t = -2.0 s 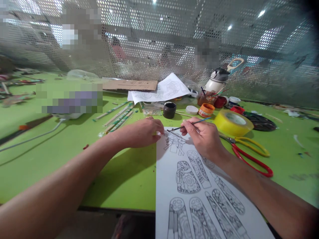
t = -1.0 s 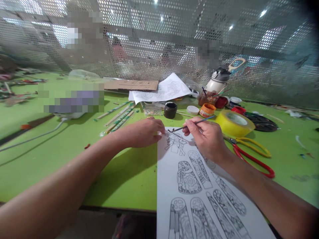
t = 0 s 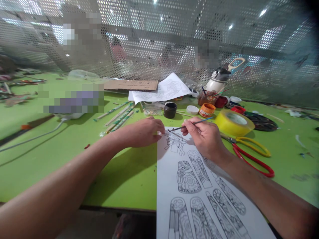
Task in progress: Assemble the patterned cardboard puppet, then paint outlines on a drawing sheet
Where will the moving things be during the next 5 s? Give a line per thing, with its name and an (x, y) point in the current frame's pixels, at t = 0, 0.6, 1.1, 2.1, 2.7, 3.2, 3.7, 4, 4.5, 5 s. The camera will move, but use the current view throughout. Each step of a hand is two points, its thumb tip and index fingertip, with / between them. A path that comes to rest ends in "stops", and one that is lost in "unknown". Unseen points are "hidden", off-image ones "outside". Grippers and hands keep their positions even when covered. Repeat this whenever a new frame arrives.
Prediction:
thin blue paintbrush: (190, 124) (191, 124) (195, 123) (197, 123) (199, 123) (199, 123) (198, 124) (194, 127) (192, 130) (191, 131)
left hand: (160, 136)/(165, 136) (161, 136)/(165, 136) (160, 136)/(165, 136) (160, 135)/(165, 136) (159, 135)/(164, 136) (159, 136)/(164, 137) (160, 140)/(163, 136) (162, 139)/(163, 137) (162, 144)/(162, 136) (162, 144)/(163, 135)
right hand: (187, 123)/(184, 131) (187, 123)/(184, 130) (191, 121)/(186, 126) (195, 120)/(190, 124) (196, 119)/(191, 126) (199, 117)/(194, 126) (199, 117)/(194, 126) (196, 121)/(192, 129) (190, 126)/(188, 134) (189, 126)/(186, 135)

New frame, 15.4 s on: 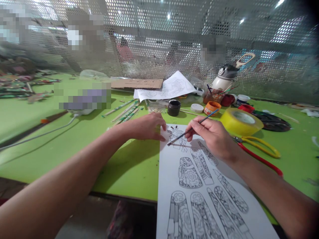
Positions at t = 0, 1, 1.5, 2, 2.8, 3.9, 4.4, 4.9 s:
thin blue paintbrush: (193, 127) (193, 127) (193, 127) (194, 126) (194, 126) (195, 125) (196, 124) (200, 123)
right hand: (191, 122)/(189, 132) (191, 122)/(189, 132) (191, 121)/(189, 131) (193, 120)/(191, 130) (194, 119)/(191, 129) (195, 117)/(194, 127) (195, 117)/(194, 126) (202, 113)/(198, 123)

